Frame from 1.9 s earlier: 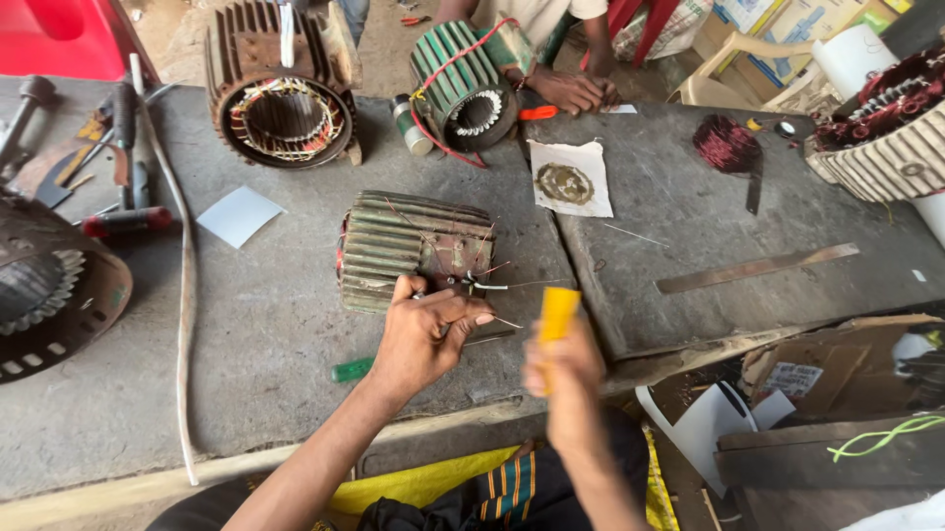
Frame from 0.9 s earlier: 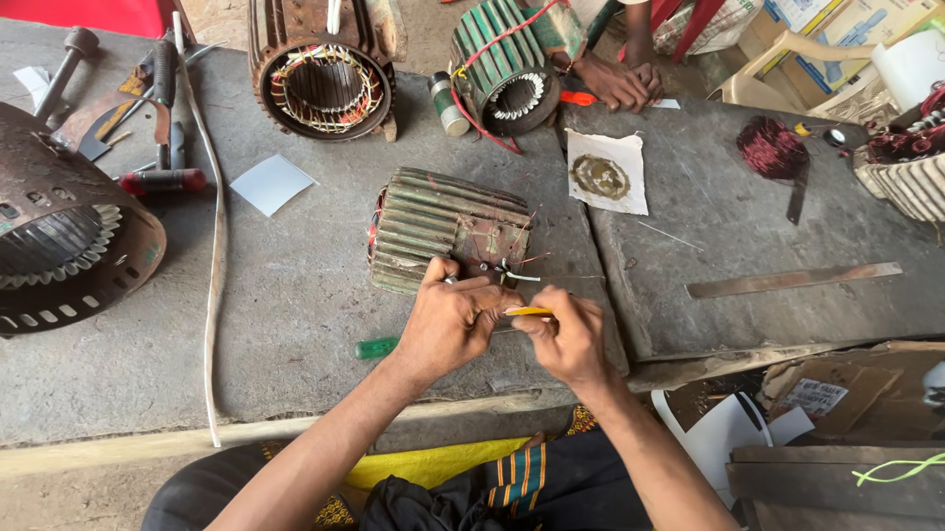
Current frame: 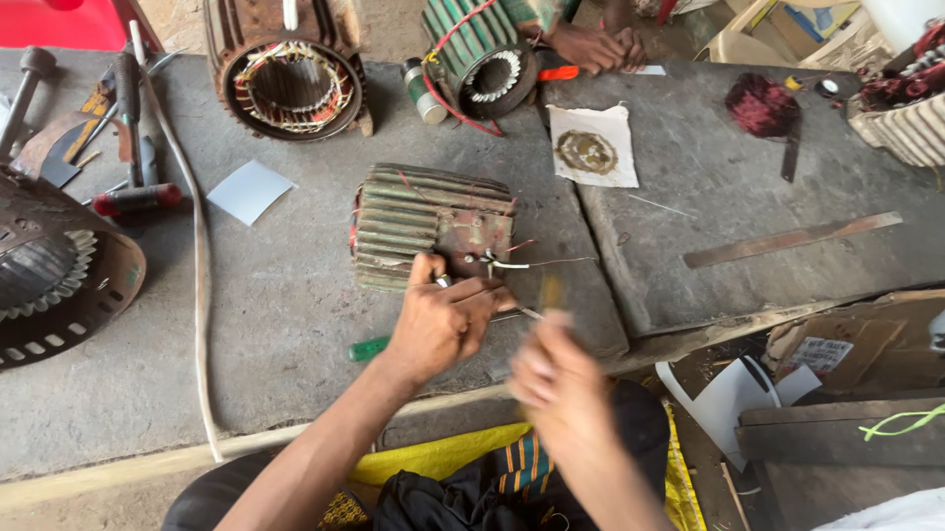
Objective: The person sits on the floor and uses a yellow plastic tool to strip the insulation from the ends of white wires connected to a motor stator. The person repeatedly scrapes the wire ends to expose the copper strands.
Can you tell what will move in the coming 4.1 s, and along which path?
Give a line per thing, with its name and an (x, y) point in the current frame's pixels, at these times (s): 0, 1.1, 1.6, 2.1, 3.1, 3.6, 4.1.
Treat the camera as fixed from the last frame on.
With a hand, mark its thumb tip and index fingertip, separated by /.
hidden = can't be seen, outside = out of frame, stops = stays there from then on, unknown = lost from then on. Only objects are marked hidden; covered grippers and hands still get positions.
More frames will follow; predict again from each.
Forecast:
yellow plastic scraper tool: (552, 295) (534, 347) (638, 378) (508, 290) (522, 313) (503, 333) (494, 319)
long white lead wire: (527, 311) (518, 314) (515, 294) (485, 300) (488, 311) stops
left hand: (487, 304)/(510, 300) (476, 310)/(509, 299) (484, 335)/(503, 326) (489, 341)/(500, 328) (493, 380)/(509, 374) (481, 291)/(487, 302) (489, 298)/(488, 304)
right hand: (547, 319)/(536, 336) (551, 329)/(552, 327) (650, 393)/(639, 377) (531, 291)/(524, 283) (536, 324)/(528, 319) (538, 335)/(537, 330) (524, 314)/(521, 312)

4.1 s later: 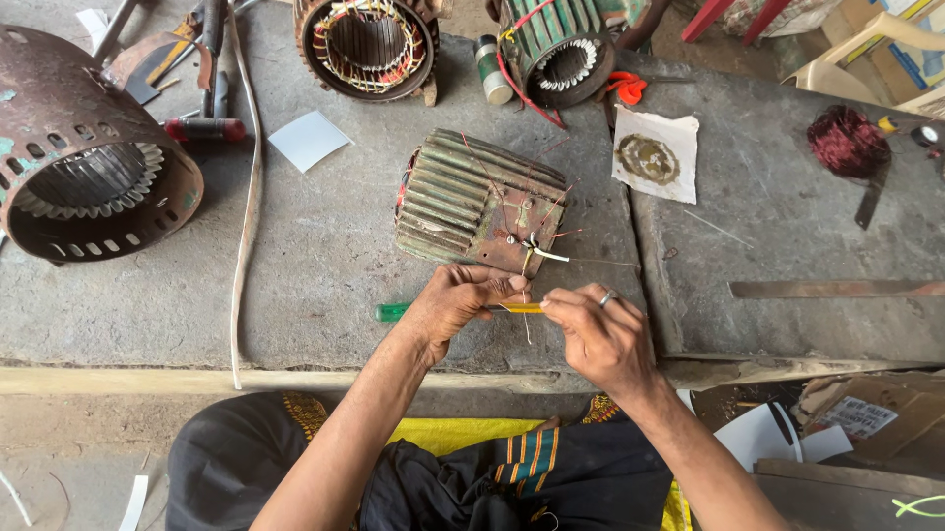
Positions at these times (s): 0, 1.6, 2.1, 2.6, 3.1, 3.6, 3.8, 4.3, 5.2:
yellow plastic scraper tool: (524, 307) (662, 480) (628, 476) (599, 473) (574, 470) (568, 392) (566, 369) (559, 278) (625, 302)
long white lead wire: (526, 301) (536, 298) (584, 284) stops
left hand: (523, 285)/(520, 291) (685, 431)/(693, 426) (590, 290)/(601, 292) (597, 323)/(603, 295) (569, 241)/(564, 228) (517, 329)/(541, 301) (524, 334)/(539, 301) (510, 332)/(510, 296) (507, 333)/(517, 330)
right hand: (556, 307)/(553, 304) (656, 469)/(659, 452) unknown

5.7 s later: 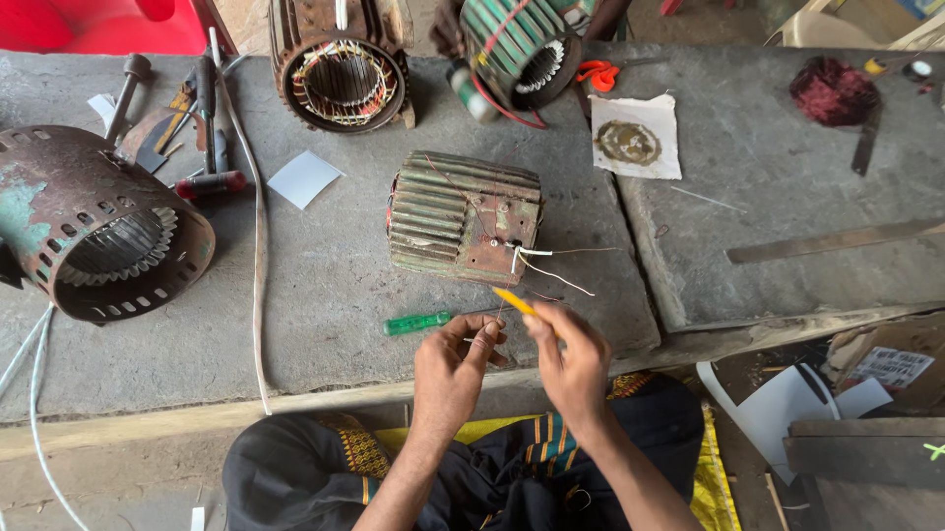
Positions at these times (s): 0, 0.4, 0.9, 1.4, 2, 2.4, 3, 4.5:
yellow plastic scraper tool: (517, 302) (567, 357) (544, 316) (587, 367) (527, 289) (519, 284) hidden (625, 371)
left hand: (494, 326)/(501, 324) (509, 324)/(496, 309) (498, 322)/(494, 317) (494, 326)/(490, 321) (501, 337)/(504, 340) (497, 340)/(497, 347) (495, 338)/(496, 343) (483, 342)/(481, 331)
right hand: (535, 322)/(535, 306) (547, 328)/(564, 310) (562, 304)/(549, 291) (573, 379)/(576, 356) (552, 309)/(553, 291) (543, 301)/(541, 285) (543, 313)/(531, 299) (584, 364)/(588, 353)

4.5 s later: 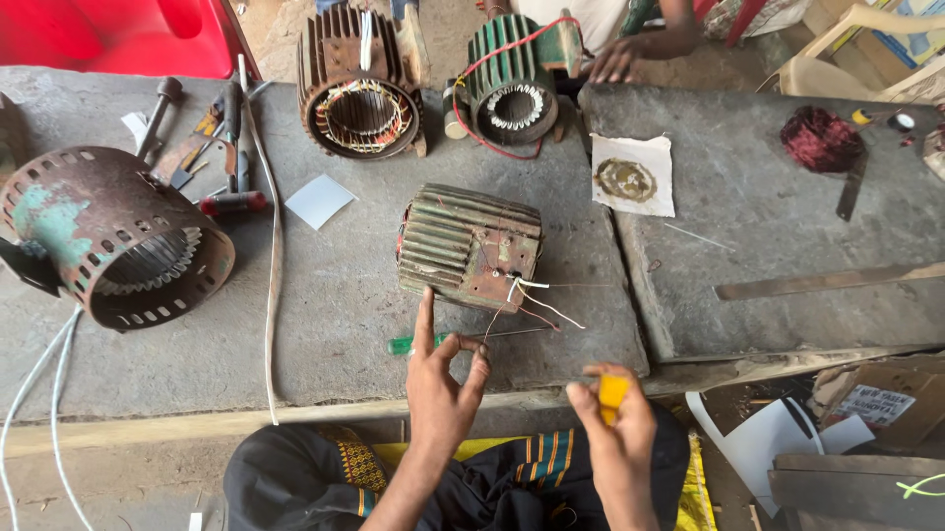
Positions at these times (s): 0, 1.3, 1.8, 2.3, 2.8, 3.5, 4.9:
yellow plastic scraper tool: (611, 394) (605, 346) (584, 352) (511, 308) (505, 309) (497, 311) hidden
left hand: (482, 363)/(480, 352) (467, 314)/(430, 305) (485, 329)/(492, 330) (496, 337)/(502, 338) (495, 342)/(500, 344) (493, 347)/(498, 345) (491, 350)/(496, 342)
right hand: (574, 386)/(579, 376) (587, 336)/(595, 318) (580, 382)/(574, 350) (535, 320)/(531, 305) (540, 327)/(532, 320) (538, 333)/(528, 325) (530, 320)/(511, 307)

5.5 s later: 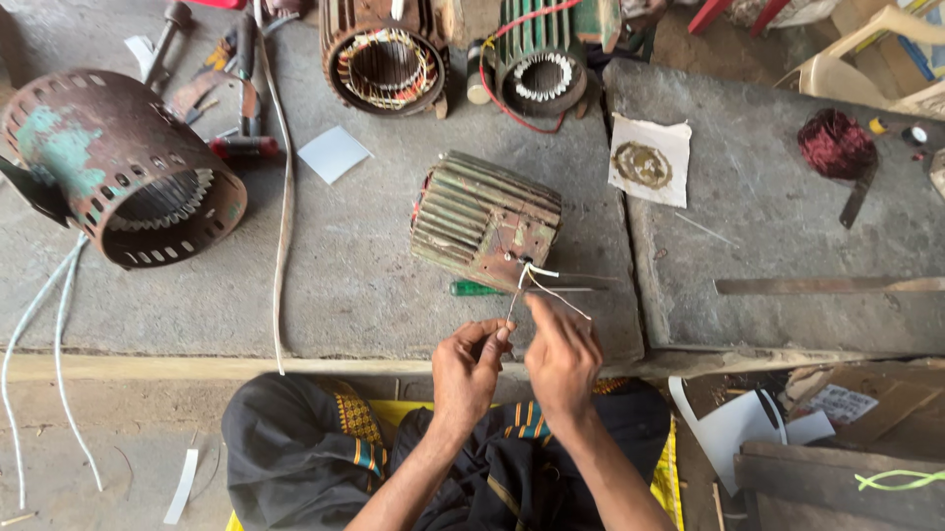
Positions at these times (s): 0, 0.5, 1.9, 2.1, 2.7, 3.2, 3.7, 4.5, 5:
yellow plastic scraper tool: hidden hidden (518, 323) (518, 318) (516, 301) (515, 286) hidden hidden (511, 298)
right hand: (547, 319)/(533, 299) (554, 319)/(535, 298) (553, 328)/(536, 308) (551, 331)/(533, 311) (554, 339)/(533, 320) (556, 324)/(539, 302) (553, 336)/(535, 312) (551, 336)/(530, 317) (554, 324)/(534, 304)

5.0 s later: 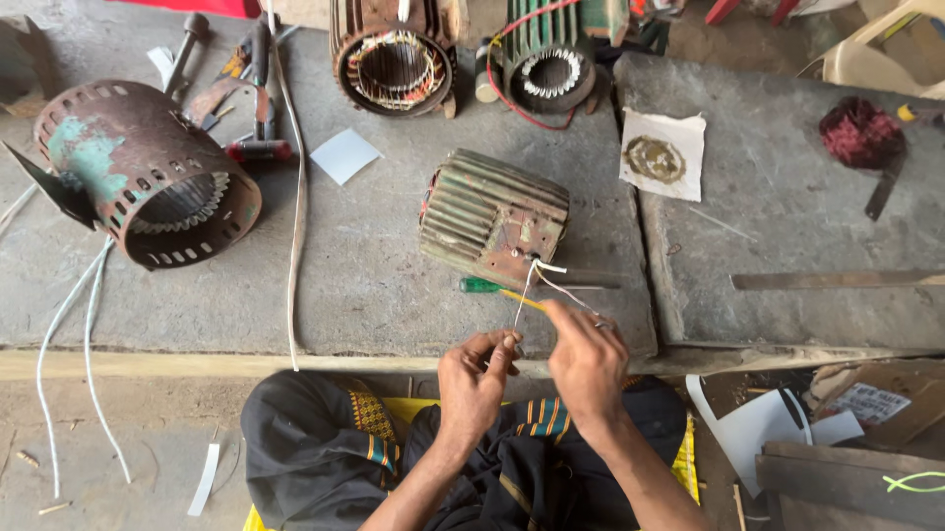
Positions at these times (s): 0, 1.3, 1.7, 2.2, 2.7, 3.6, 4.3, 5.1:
yellow plastic scraper tool: (523, 299) (514, 337) (516, 314) (517, 286) (514, 288) (509, 292) (579, 388) (592, 395)
left hand: (511, 341)/(518, 339) (510, 347)/(514, 335) (512, 352)/(517, 341) (512, 347)/(515, 335) (503, 349)/(510, 337) (503, 354)/(511, 342) (539, 358)/(499, 311) (494, 349)/(497, 317)
right hand: (565, 325)/(546, 305) (561, 339)/(537, 319) (563, 323)/(544, 301) (558, 316)/(540, 292) (553, 327)/(533, 303) (553, 326)/(536, 299) (586, 404)/(582, 387) (601, 410)/(598, 390)

